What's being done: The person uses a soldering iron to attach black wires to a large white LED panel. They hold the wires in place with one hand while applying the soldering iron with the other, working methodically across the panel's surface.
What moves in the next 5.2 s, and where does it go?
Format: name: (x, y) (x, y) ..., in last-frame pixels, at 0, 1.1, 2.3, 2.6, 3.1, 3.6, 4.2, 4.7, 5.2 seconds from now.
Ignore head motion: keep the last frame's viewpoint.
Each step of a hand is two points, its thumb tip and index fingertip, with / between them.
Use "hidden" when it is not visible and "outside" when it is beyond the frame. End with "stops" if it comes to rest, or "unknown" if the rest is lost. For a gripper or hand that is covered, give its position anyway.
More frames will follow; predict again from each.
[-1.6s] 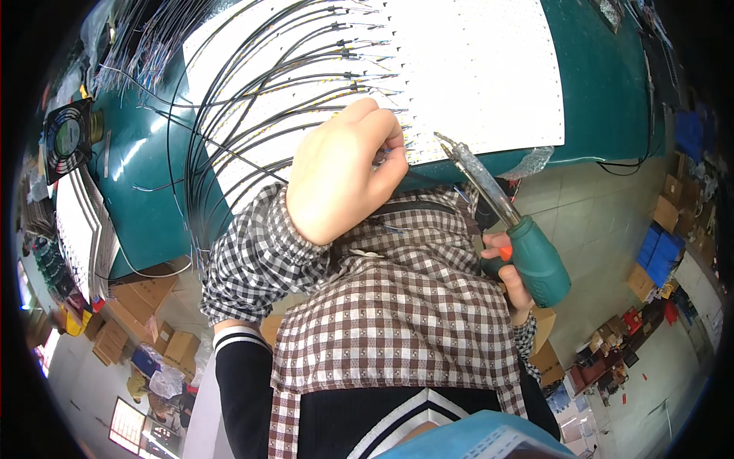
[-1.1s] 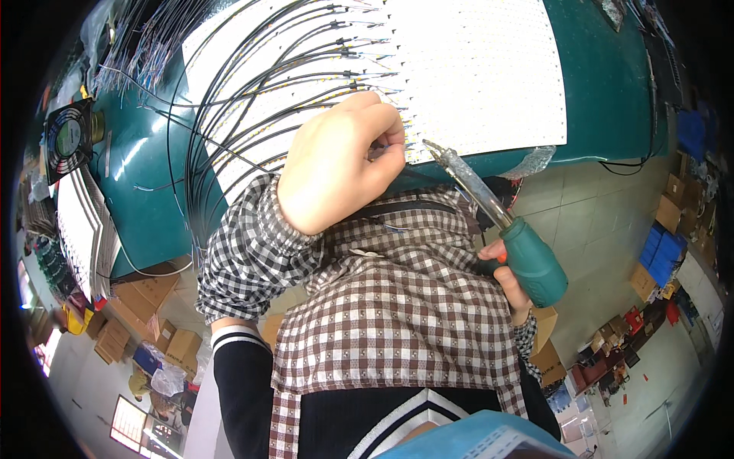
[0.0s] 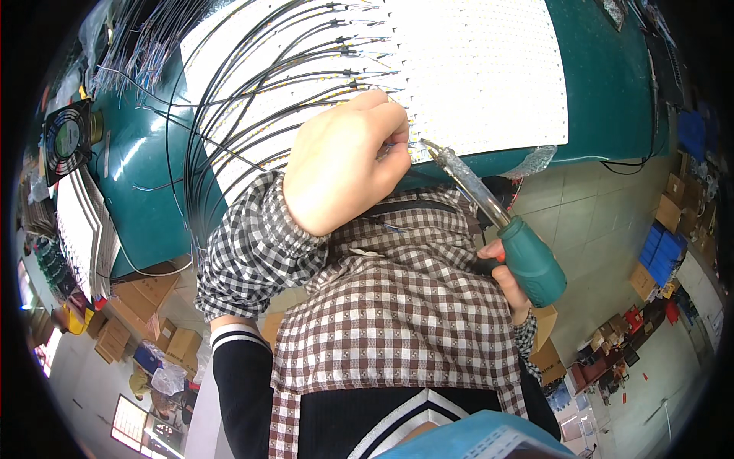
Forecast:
green soldering gun: (517, 238) (515, 238) (562, 227) (561, 229) (550, 232) (530, 236) (514, 235) stops
left hand: (397, 143)/(390, 141) (393, 144)/(391, 139) (421, 146)/(434, 135) (424, 139)/(425, 131) (386, 156)/(384, 149) (390, 152)/(384, 147) stops
right hand: (478, 270)/(496, 232) (475, 270)/(494, 230) (541, 252)/(535, 206) (537, 258)/(533, 210) (527, 265)/(518, 215) (501, 270)/(506, 232) (473, 267)/(493, 229) (471, 265)/(496, 223) (469, 267)/(496, 223)

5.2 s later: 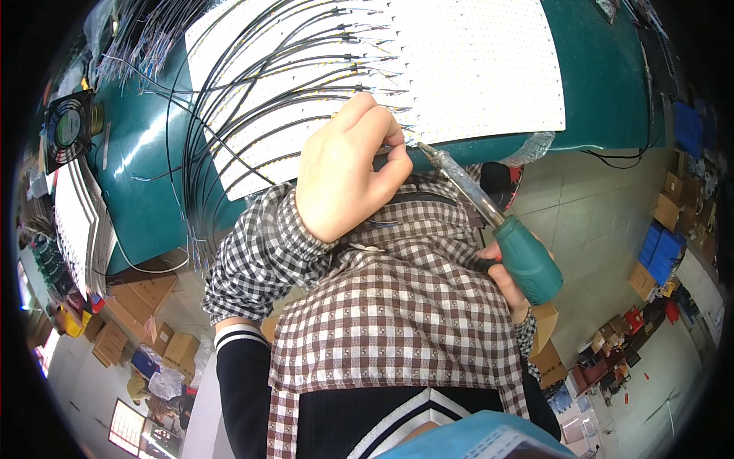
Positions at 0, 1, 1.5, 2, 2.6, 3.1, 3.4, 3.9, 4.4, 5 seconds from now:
green soldering gun: (514, 236) (518, 234) (513, 233) (511, 233) (518, 233) (522, 235) (517, 236) (513, 234) (513, 234) (537, 233)
right hand: (472, 268)/(498, 225) (478, 263)/(498, 225) (474, 266)/(498, 220) (473, 266)/(496, 221) (479, 264)/(498, 222) (483, 269)/(497, 229) (478, 268)/(496, 232) (475, 264)/(498, 222) (474, 265)/(495, 226) (505, 264)/(507, 234)

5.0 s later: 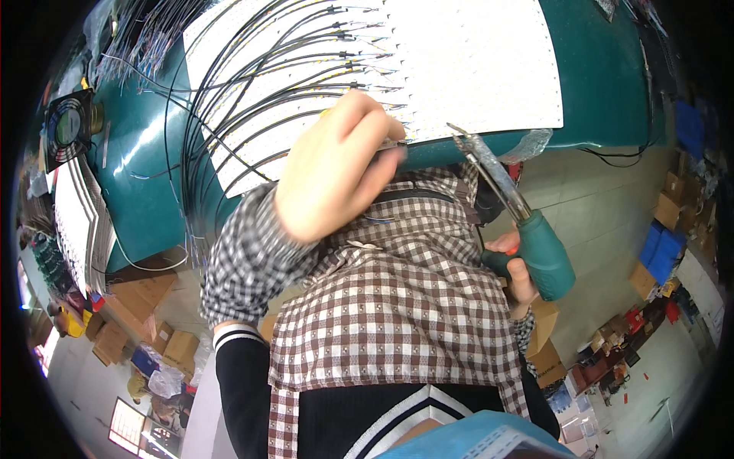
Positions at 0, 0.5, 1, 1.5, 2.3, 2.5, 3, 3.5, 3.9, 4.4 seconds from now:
green soldering gun: (536, 233) (592, 197) (629, 191) (630, 213) (644, 180) (640, 179) (643, 180) (652, 179) (645, 196) (644, 179)
white LED panel: (397, 49) (397, 49) (397, 49) (397, 49) (397, 49) (407, 75) (355, 73) hidden (379, 75) (454, 171)
bunch of black wires attached to LED panel: (247, 79) (247, 79) (247, 79) (247, 79) (309, 120) (291, 92) (243, 82) hidden (531, 114) (270, 124)
left hand: (388, 161)/(394, 143) (269, 205)/(268, 196) unknown
right hand: (502, 264)/(505, 234) (574, 223)/(569, 179) (607, 213)/(603, 181) (618, 223)/(609, 186) (636, 205)/(624, 159) (629, 202)/(616, 158) (631, 197)/(623, 158) (647, 189)/(641, 154) (643, 208)/(638, 178) (640, 194)/(622, 158)

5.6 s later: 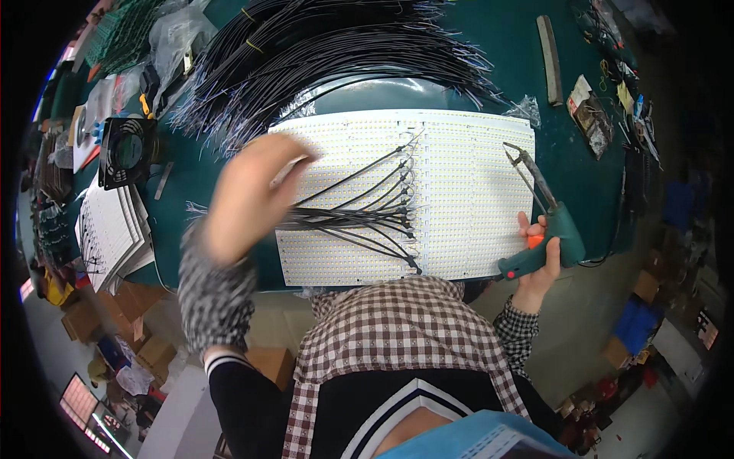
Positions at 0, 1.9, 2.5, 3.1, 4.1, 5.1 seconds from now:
green soldering gun: (559, 221) (514, 211) (504, 211) (503, 211) (516, 215) (519, 217)
right hand: (555, 238)/(540, 216) (490, 239)/(496, 215) (477, 240)/(489, 217) (482, 236)/(488, 218) (495, 236)/(494, 220) (500, 241)/(498, 215)

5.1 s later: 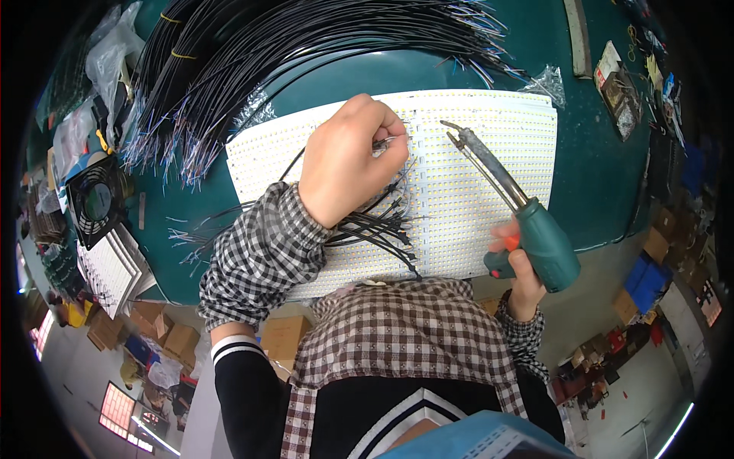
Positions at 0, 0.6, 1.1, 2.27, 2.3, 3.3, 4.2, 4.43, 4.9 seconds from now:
green soldering gun: (534, 219) (520, 224) (512, 226) (530, 220) (530, 220) (540, 228) (512, 236) (506, 237) (506, 238)
left hand: (398, 140)/(393, 133) (396, 139)/(393, 134) (396, 141)/(394, 136) (403, 188)/(398, 172) (403, 189)/(398, 174) (399, 163)/(396, 154) (393, 157)/(391, 154) stops
right hand: (510, 252)/(510, 211) (493, 257)/(496, 228) (475, 260)/(495, 223) (502, 251)/(501, 219) (503, 252)/(502, 218) (519, 260)/(515, 218) (477, 268)/(494, 233) (472, 268)/(491, 234) (470, 269)/(492, 234)

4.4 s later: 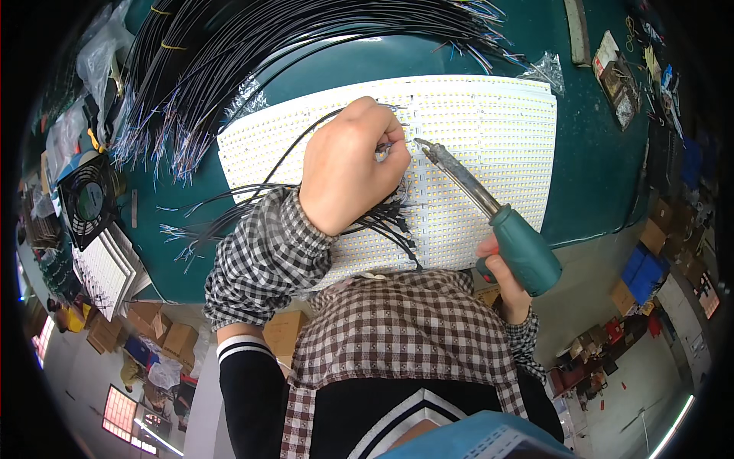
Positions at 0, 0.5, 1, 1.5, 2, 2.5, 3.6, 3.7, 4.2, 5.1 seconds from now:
green soldering gun: (509, 226) (509, 227) (505, 227) (510, 228) (518, 224) (526, 227) (514, 234) (510, 234) (502, 237) (502, 238)
left hand: (393, 144)/(389, 141) (393, 146)/(389, 143) (391, 146)/(389, 143) (390, 146)/(388, 143) (398, 188)/(384, 176) (376, 169)/(368, 165) (392, 159)/(388, 156) stops
right hand: (474, 258)/(493, 223) (472, 260)/(494, 223) (469, 259)/(488, 225) (470, 261)/(491, 225) (478, 258)/(492, 231) (501, 257)/(496, 231) (485, 265)/(494, 227) (477, 265)/(492, 228) (465, 268)/(484, 234) (463, 269)/(484, 235)

